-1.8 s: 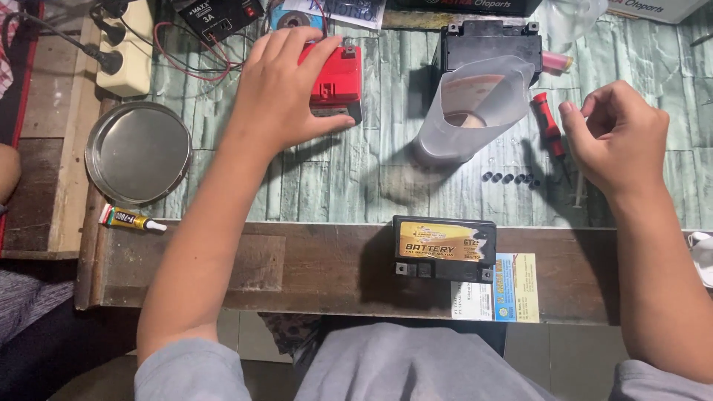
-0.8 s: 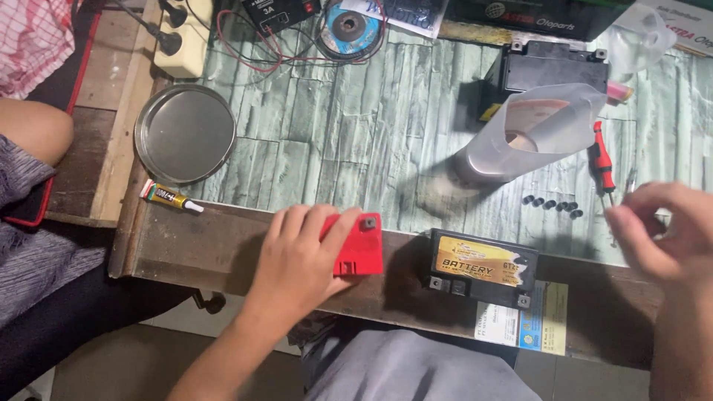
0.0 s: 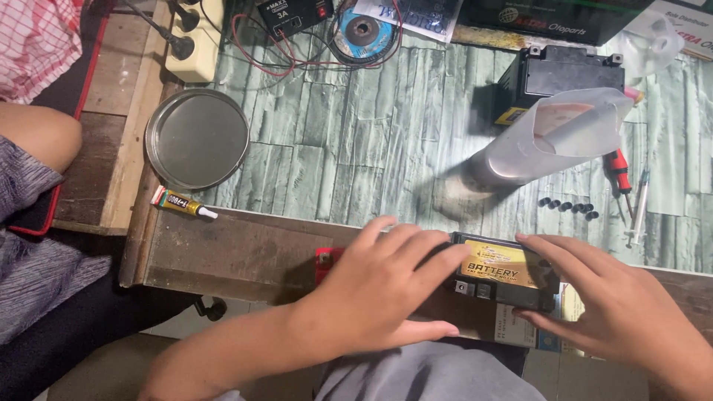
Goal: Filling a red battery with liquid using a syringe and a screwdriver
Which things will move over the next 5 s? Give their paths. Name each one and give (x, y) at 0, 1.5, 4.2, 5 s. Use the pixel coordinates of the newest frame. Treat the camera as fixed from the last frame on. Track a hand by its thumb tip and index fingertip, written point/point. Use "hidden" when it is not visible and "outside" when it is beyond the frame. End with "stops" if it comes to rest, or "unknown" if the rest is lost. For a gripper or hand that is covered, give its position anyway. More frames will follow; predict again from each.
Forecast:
black battery with gold label: (501, 271) (312, 101) (313, 92) (313, 92)
black alligator clamp: hidden hidden (249, 5) (287, 48)
left hand: (458, 334)/(463, 248) (318, 135)/(307, 71) (182, 1)/outside outside
right hand: (527, 318)/(523, 238) (515, 272)/(531, 235) (513, 267)/(524, 238) (467, 289)/(460, 253)

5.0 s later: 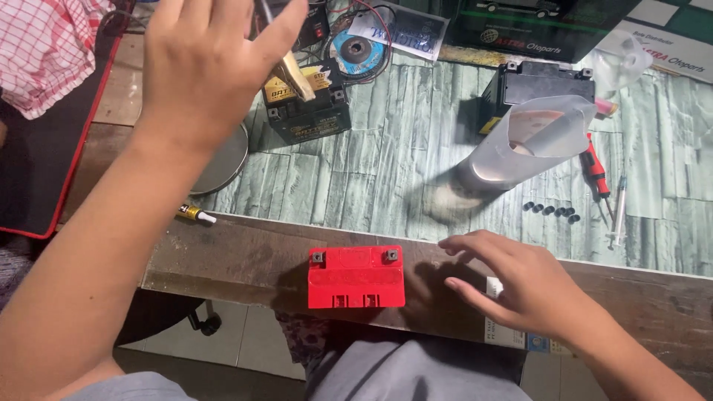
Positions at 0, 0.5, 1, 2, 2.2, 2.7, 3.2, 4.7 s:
black alligator clamp: (281, 58) (246, 53) (249, 46) (256, 56) (262, 50) (249, 44) (252, 75) (251, 90)
left hand: (228, 9)/(297, 7) (269, 76)/(242, 58) (242, 70)/(258, 42) (258, 55)/(248, 19) (265, 58)/(247, 11) (259, 67)/(240, 26) (220, 26)/(235, 46) (284, 94)/(281, 92)
right hand: (452, 285)/(445, 250) (440, 266)/(434, 235) stops

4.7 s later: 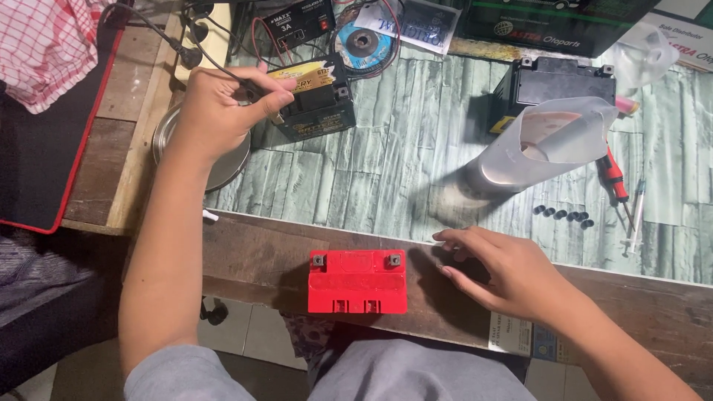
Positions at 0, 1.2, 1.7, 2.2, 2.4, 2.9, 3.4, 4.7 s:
black battery with gold label: (311, 100) (307, 92) (305, 91) (301, 89) (299, 90) (302, 92) (305, 101) (305, 101)
red alligator clamp: hidden hidden hidden hidden outside (345, 6) (334, 28) (345, 146)
left hand: (288, 94)/(285, 92) (304, 101)/(276, 70) (307, 102)/(277, 70) (302, 99)/(272, 71) (303, 103)/(273, 73) (301, 102)/(270, 72) (308, 156)/(251, 130) (369, 172)/(342, 140)

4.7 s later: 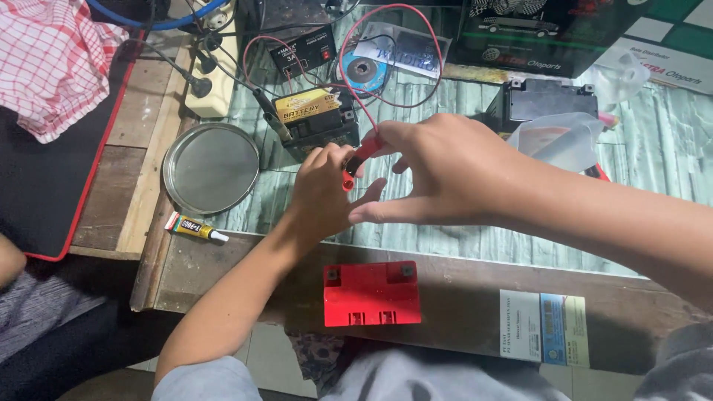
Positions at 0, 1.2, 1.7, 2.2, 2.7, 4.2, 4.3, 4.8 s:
red battery: (371, 294) (371, 294) (371, 294) (371, 294) (371, 294) (453, 281) (465, 276) (469, 272)
red alligator clamp: (361, 159) (356, 135) (360, 91) (352, 89) (348, 88) (351, 97) stops
left hand: (381, 183)/(355, 155) (382, 188)/(348, 149) (385, 206)/(354, 205) (387, 206)/(357, 206) (384, 207)/(361, 203) (379, 203)/(355, 208) (379, 203)/(355, 208) (426, 308)/(434, 230)
right hand: (358, 222)/(368, 156) (349, 169)/(367, 146) (359, 107)/(383, 94) (355, 104)/(377, 89) (351, 110)/(357, 85) (505, 309)/(504, 246) (515, 308)/(520, 243) (507, 306)/(528, 242)

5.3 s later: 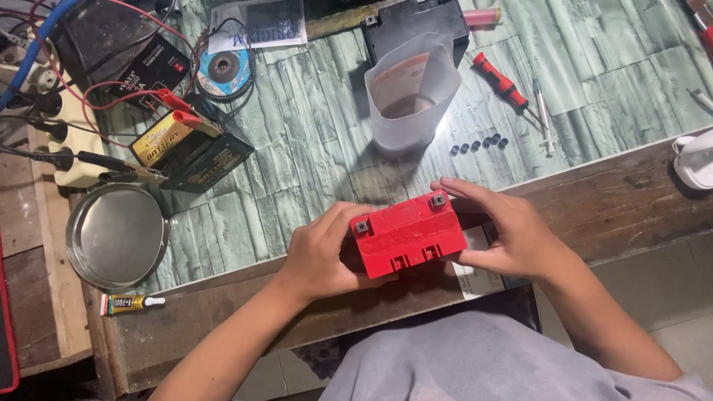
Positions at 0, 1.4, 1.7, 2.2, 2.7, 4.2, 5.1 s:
red battery: (408, 234) (391, 243) (392, 243) (404, 240) (405, 243) (410, 238) (409, 235)
clear cut-bottle funnel: outside outside outside outside outside hidden (492, 195)
right hand: (446, 255)/(444, 180) (446, 257)/(446, 186) (446, 258)/(445, 187) (453, 255)/(444, 187) (631, 53)/(655, 9) unknown

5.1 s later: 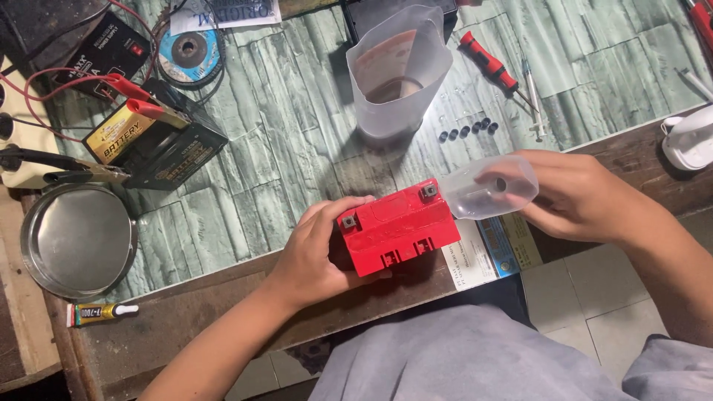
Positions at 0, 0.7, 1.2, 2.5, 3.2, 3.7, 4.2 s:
red battery: (398, 227) (403, 229) (412, 228) (411, 229) (395, 232) stops
clear cut-bottle funnel: (488, 187) (494, 191) (494, 191) (502, 181) (445, 22) (409, 62) (477, 34)
left hand: (387, 277)/(361, 200) (378, 271)/(367, 199) (384, 270)/(381, 197) (389, 264)/(374, 201) (387, 275)/(357, 208) stops
right hand: (507, 197)/(484, 177) (500, 204)/(480, 185) (499, 204)/(480, 189) (501, 201)/(478, 190) (496, 21)/(460, 0) (482, 19)/(435, 16) (591, 62)/(577, 9)

